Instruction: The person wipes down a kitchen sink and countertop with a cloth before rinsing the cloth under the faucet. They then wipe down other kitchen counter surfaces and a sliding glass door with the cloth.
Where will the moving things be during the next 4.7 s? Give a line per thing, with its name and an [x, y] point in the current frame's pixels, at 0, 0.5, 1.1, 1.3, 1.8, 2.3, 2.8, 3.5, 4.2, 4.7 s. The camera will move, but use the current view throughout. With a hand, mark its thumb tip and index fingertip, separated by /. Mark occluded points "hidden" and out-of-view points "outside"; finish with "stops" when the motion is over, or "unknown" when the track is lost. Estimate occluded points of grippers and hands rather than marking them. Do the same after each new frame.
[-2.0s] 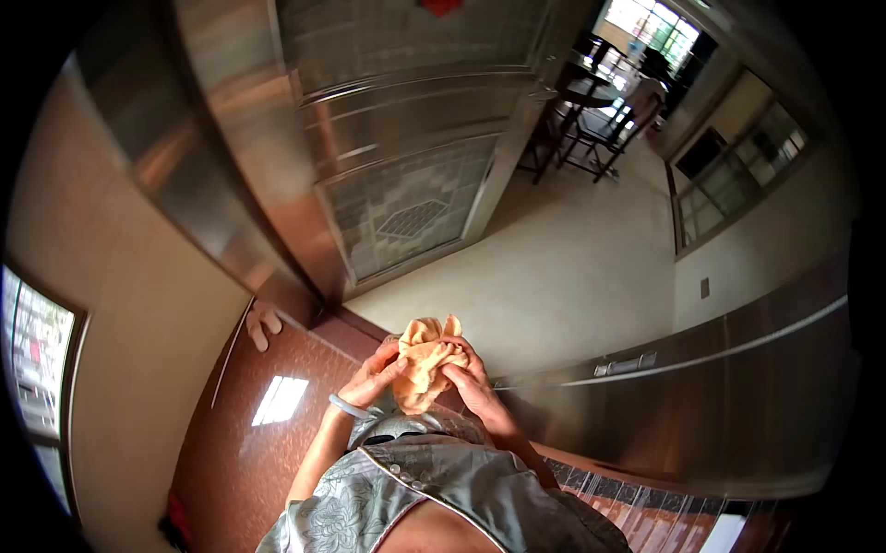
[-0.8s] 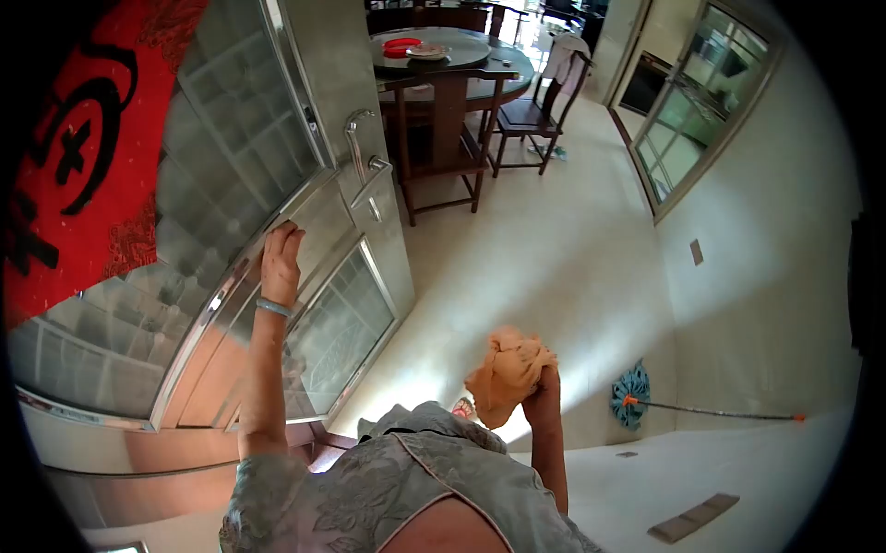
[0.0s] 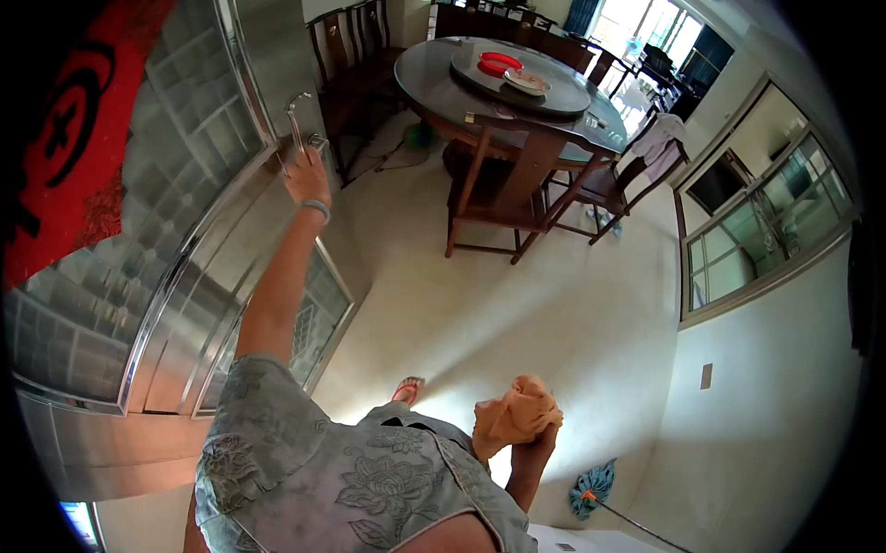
orange cloth: [515, 415] [496, 366] [487, 346] [489, 350] [540, 367] [544, 402] [589, 425] [614, 391] [651, 354] [676, 317]
steel door with red decoration: [201, 242] [190, 231] [187, 215] [183, 213] [183, 267] stops
left hand: [312, 164]/[308, 149] [270, 160]/[263, 141] [256, 173]/[242, 137] [258, 170]/[244, 135] [536, 358]/[546, 356] [565, 400]/[566, 408] [600, 426]/[607, 418] [625, 374]/[624, 386] [658, 338]/[658, 349] [681, 291]/[682, 295]
right hand: [554, 412]/[544, 394] [526, 367]/[523, 348] [513, 347]/[511, 329] [514, 351]/[518, 331] [547, 373]/[559, 358] [589, 538]/[605, 541] outside outside [682, 437]/[683, 443] [681, 381]/[679, 384]

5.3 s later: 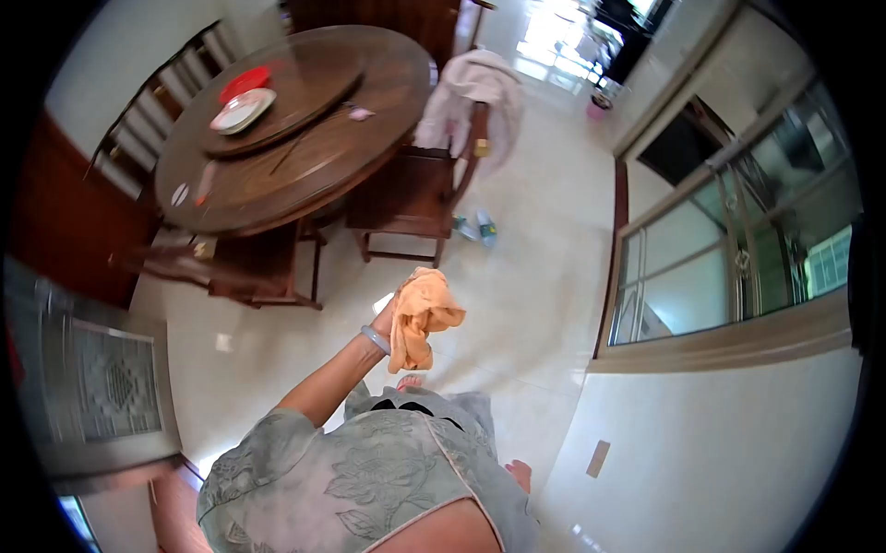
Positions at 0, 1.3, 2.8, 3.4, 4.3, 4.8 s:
orange cloth: [421, 315] [646, 116] [684, 92] [709, 114] [751, 166] [764, 201]
left hand: [425, 281]/[439, 282] [644, 108]/[638, 109] [681, 89]/[682, 90] [708, 111]/[705, 114] [746, 160]/[745, 164] [760, 194]/[759, 198]
right hand: [508, 458]/[512, 452] [647, 122]/[645, 120] [691, 95]/[687, 99] [717, 117]/[713, 119] [760, 170]/[757, 172] [770, 208]/[769, 207]

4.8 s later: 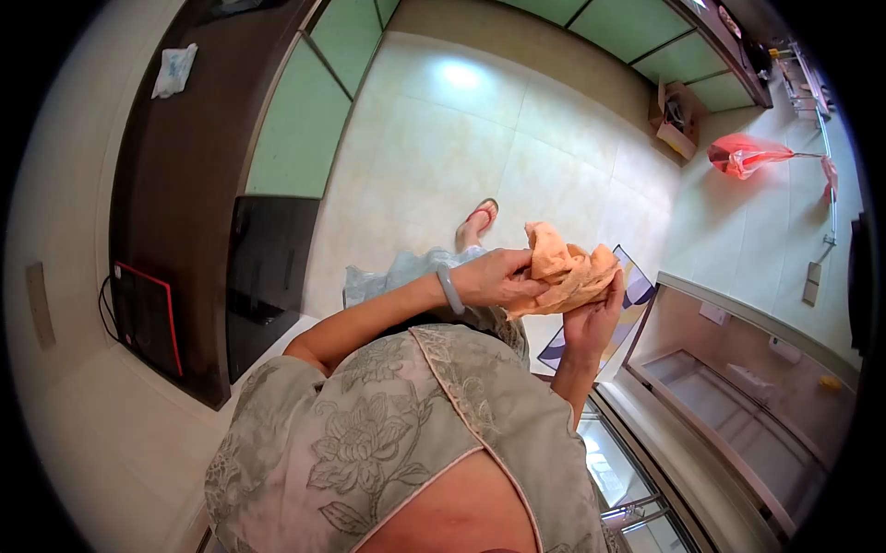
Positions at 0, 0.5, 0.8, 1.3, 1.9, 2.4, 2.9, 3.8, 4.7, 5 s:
orange cloth: [565, 272] [612, 104] [589, 55] outside outside outside outside outside outside outside
left hand: [535, 299]/[540, 284] [602, 108]/[596, 108] [580, 62]/[575, 62] outside outside outside outside outside outside outside
right hand: [615, 284]/[600, 261] [629, 110]/[623, 98] [603, 61]/[601, 48] outside outside outside outside outside outside [688, 1]/[695, 1]

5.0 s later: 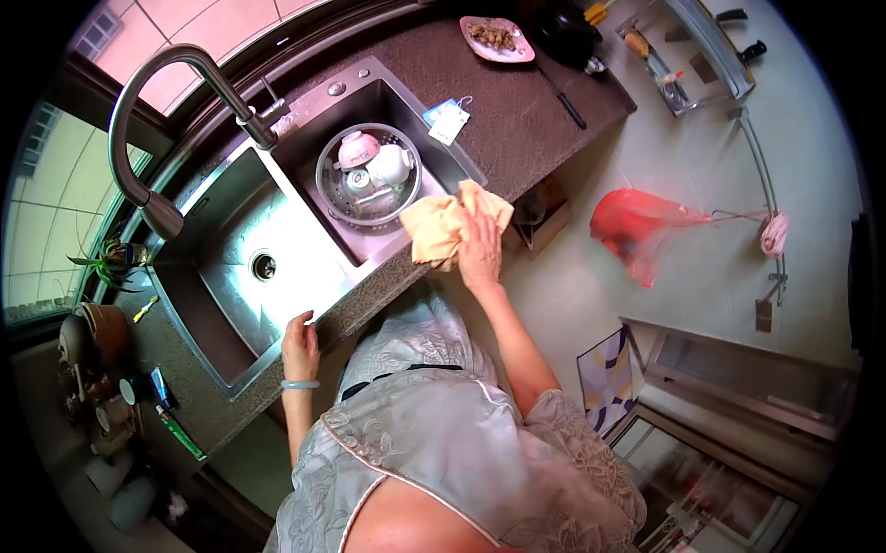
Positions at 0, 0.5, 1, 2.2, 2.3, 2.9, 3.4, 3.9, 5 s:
orange cloth: [451, 224] [512, 132] [538, 151] [608, 116] [605, 126] [556, 154] [520, 139] [422, 54] [312, 91]
blue and white paper tag: [446, 120] [446, 120] [430, 112] [451, 113] [462, 111] [543, 104] stops
left hand: [309, 327]/[309, 315] [385, 219]/[383, 201] [470, 131]/[457, 104] [469, 125]/[469, 108] [478, 121]/[474, 107] [550, 117]/[547, 96] [476, 150]/[469, 128] [413, 232]/[391, 228] [412, 231]/[391, 228]
right hand: [464, 240]/[468, 211] [524, 137]/[524, 118] [551, 170]/[553, 148] [611, 122]/[619, 120] [605, 131]/[614, 132] [565, 171]/[567, 160] [532, 159]/[522, 137] [435, 67]/[428, 43] [331, 101]/[314, 92]

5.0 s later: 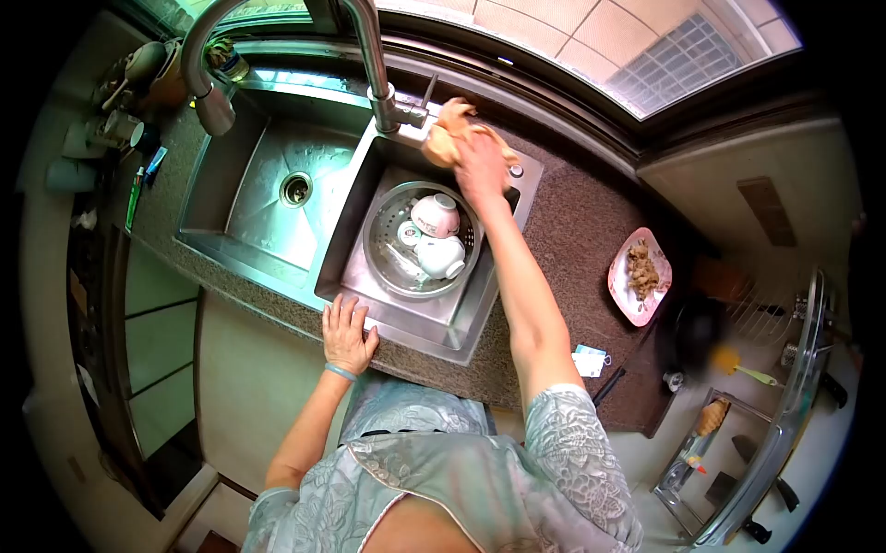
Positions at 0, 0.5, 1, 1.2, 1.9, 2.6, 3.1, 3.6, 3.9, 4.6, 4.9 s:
orange cloth: [458, 137] [481, 137] [476, 91] [527, 110] [608, 183] [692, 241] [655, 209] [524, 121] [493, 136] [504, 271] [442, 360]
right hand: [461, 163]/[457, 140] [466, 154]/[474, 132] [474, 98]/[467, 78] [526, 126]/[526, 105] [598, 198]/[609, 193] [694, 230]/[697, 232] [637, 188]/[641, 197] [508, 130]/[534, 114] [508, 121]/[494, 108] [487, 302]/[504, 274] [427, 385]/[437, 364]

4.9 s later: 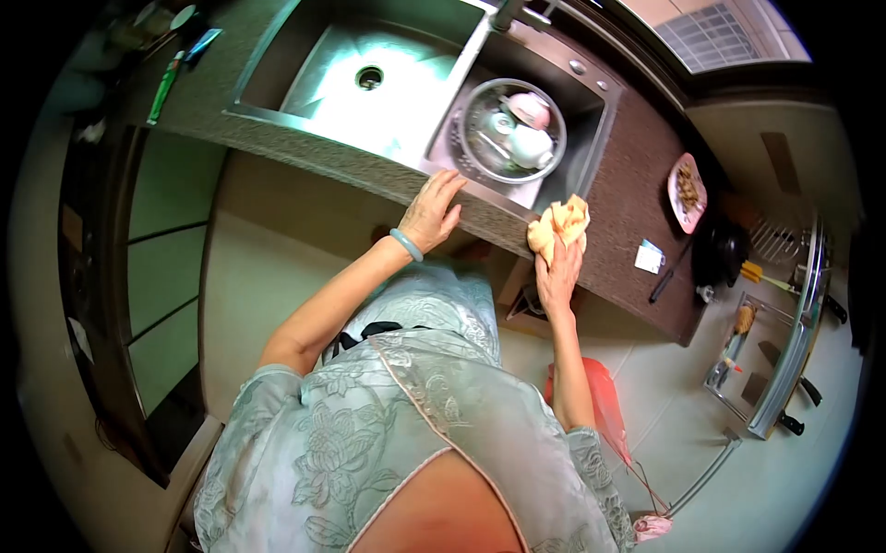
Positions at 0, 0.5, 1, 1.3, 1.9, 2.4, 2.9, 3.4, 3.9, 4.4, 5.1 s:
orange cloth: [559, 227] [390, 174] [434, 52] outside outside outside outside outside outside outside outside
small green plant in a jar: outside outside outside outside outside outside outside outside outside [227, 2] outside
left hand: [455, 206]/[460, 180] [311, 184]/[308, 160] [308, 136]/[296, 110] [309, 135]/[297, 108] [288, 128]/[286, 102] [224, 85]/[214, 66] [224, 82]/[214, 66] outside outside [240, 2]/[243, 2] outside
right hand: [539, 255]/[556, 230] [385, 205]/[378, 176] [422, 59]/[432, 36] outside outside outside outside outside outside outside outside

